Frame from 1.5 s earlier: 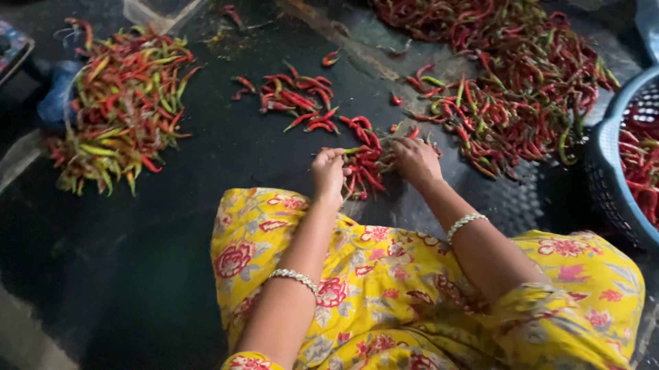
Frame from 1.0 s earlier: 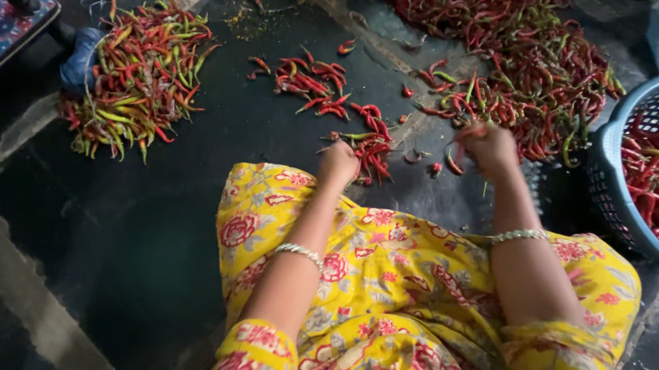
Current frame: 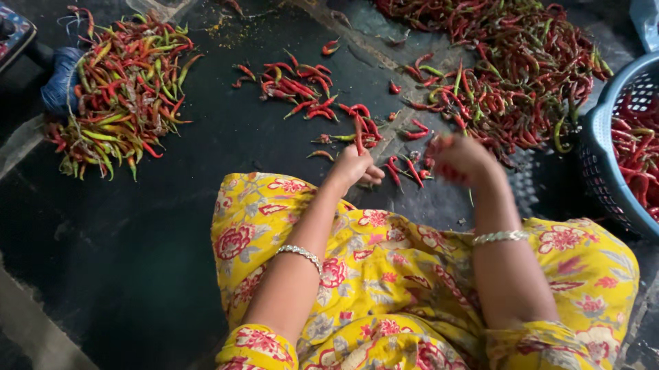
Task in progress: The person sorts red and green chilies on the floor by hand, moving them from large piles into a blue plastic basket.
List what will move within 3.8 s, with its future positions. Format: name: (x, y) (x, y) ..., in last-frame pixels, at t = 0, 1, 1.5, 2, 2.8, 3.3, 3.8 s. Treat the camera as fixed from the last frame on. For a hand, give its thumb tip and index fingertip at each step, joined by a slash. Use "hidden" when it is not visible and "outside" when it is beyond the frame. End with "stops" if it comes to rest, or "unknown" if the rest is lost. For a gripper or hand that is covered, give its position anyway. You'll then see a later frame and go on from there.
handful of red chilies: (443, 159) (385, 182) (442, 127) (423, 148) (430, 165) (441, 156) (626, 117)
slender red chili: (358, 136) (343, 128) (351, 133) (356, 128) (433, 122) (402, 121) hidden
left hand: (369, 156)/(371, 160) (350, 140)/(356, 145) (357, 142)/(363, 145) (363, 141)/(369, 137) (404, 155)/(400, 150) (396, 148)/(401, 153) (376, 136)/(378, 133)
right hand: (433, 163)/(428, 156) (385, 183)/(398, 180) (434, 128)/(432, 117) (411, 148)/(407, 129) (412, 141)/(412, 153) (435, 133)/(428, 142) outside/(658, 92)

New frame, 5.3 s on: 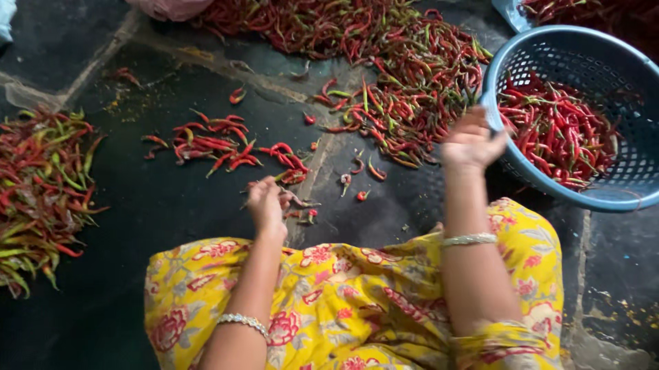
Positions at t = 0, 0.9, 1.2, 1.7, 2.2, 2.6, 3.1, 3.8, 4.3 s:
yellow-green chili with red tip: (266, 180) (266, 180) (266, 180) (266, 180) (266, 180) (266, 180) (266, 180) (266, 180) (251, 178)
left hand: (275, 183)/(272, 179) (213, 190)/(206, 184) (302, 197)/(298, 174) (329, 225)/(329, 194) (404, 252)/(388, 217) outside/(448, 304) (423, 345)/(410, 290) (199, 176)/(196, 171) (221, 178)/(219, 170)
right hand: (511, 121)/(488, 107) (366, 173)/(352, 162) (404, 118)/(406, 101) (398, 121)/(398, 113) (395, 128)/(395, 122) (389, 141)/(385, 139) (423, 127)/(418, 125) (315, 196)/(300, 190) (278, 171)/(277, 162)

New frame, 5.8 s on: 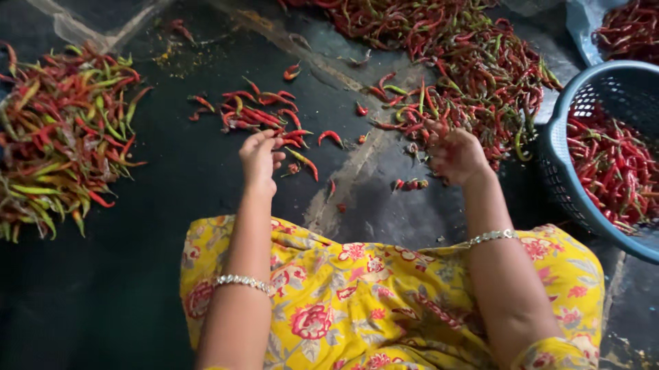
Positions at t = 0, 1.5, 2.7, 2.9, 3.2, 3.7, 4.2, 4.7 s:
left hand: (272, 140)/(274, 132) (332, 179)/(342, 163) (417, 238)/(402, 233) (411, 224)/(393, 220) (432, 271)/(416, 254) (389, 224)/(373, 228) (420, 272)/(387, 258) (393, 219)/(383, 211)
right hand: (448, 136)/(432, 126) (544, 126)/(546, 109) (629, 148)/(596, 119) (623, 143)/(593, 118) (613, 137)/(583, 115) (596, 130)/(568, 111) (591, 125)/(563, 110) (593, 123)/(566, 108)

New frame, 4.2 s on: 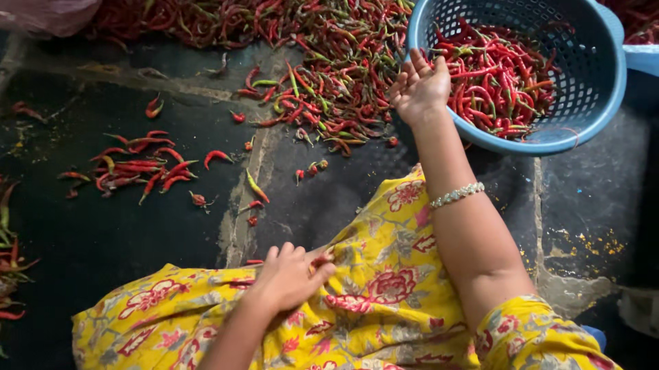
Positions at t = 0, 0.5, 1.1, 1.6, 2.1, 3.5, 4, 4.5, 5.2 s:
bunch of red chilies: (142, 164) (142, 164) (142, 164) (142, 164) (142, 164) (142, 164) (245, 193) (237, 190) (237, 190)
long curved red chili: hidden hidden hidden hidden hidden (245, 227) (269, 177) (296, 123) (275, 91)
small red chili: hidden hidden hidden hidden hidden (202, 227) (167, 220) (180, 207) (195, 210)
left hand: (332, 269)/(307, 265) (297, 225)/(294, 217) (159, 194)/(169, 185) (86, 218)/(92, 210) (65, 248)/(60, 251) (183, 215)/(185, 212) (174, 230)/(173, 224) (196, 200)/(202, 203) (198, 208)/(203, 201)
right hand: (443, 60)/(413, 55) (445, 57)/(416, 51) (405, 60)/(391, 59) (235, 172)/(224, 163) (161, 153)/(154, 149) (317, 191)/(294, 177) (235, 224)/(224, 221) (284, 133)/(269, 137) (279, 143)/(287, 160)

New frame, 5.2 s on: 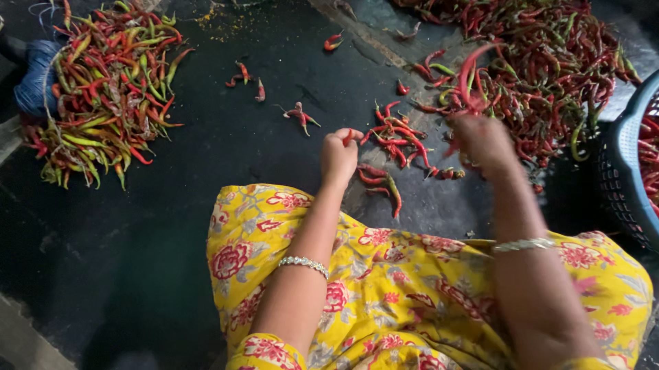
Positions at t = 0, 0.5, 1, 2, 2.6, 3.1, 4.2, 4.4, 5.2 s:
bunch of red chilies: (396, 139) (401, 137) (400, 142) (459, 113) (402, 140) outside hidden hidden hidden
long curved red chili: (466, 70) (473, 41) stops
left hand: (352, 138)/(358, 134) (354, 139)/(359, 138) (348, 136)/(355, 133) (347, 137)/(355, 131) (387, 140)/(394, 133) (385, 129)/(384, 116) (329, 120)/(345, 113) (326, 118)/(343, 111) (329, 122)/(344, 117)
right hand: (461, 119)/(455, 137) (418, 147)/(435, 135) (413, 185)/(415, 175) (443, 136)/(441, 132) (394, 158)/(394, 148) outside (462, 105)/(462, 97) (404, 126)/(395, 109) (654, 165)/outside

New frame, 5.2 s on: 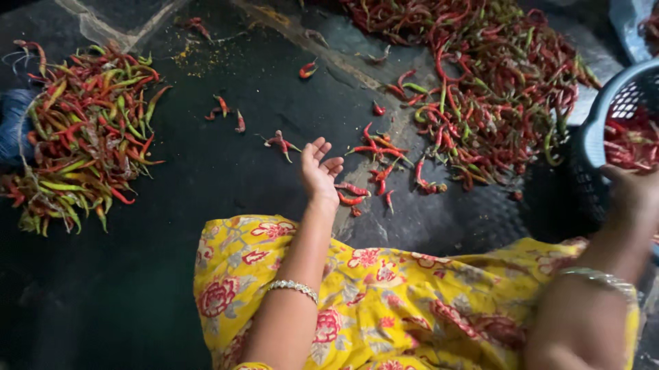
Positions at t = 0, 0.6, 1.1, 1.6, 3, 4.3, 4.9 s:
few thin red chilies: (373, 147) (360, 134) (583, 103) hidden hidden hidden hidden
short orange-red chili: (350, 200) (350, 200) (350, 200) (350, 200) (326, 146) (204, 160) (197, 157)
left hand: (308, 146)/(322, 140) (312, 148)/(320, 142) (309, 145)/(315, 141) (323, 154)/(323, 147) (328, 145)/(328, 149) (202, 153)/(214, 159) (191, 152)/(208, 158)
right hand: (619, 161)/(652, 148) (366, 147)/(367, 139) (565, 119)/(561, 115) (416, 154)/(405, 145) (451, 136)/(461, 139) (326, 175)/(324, 167) (220, 157)/(204, 131)

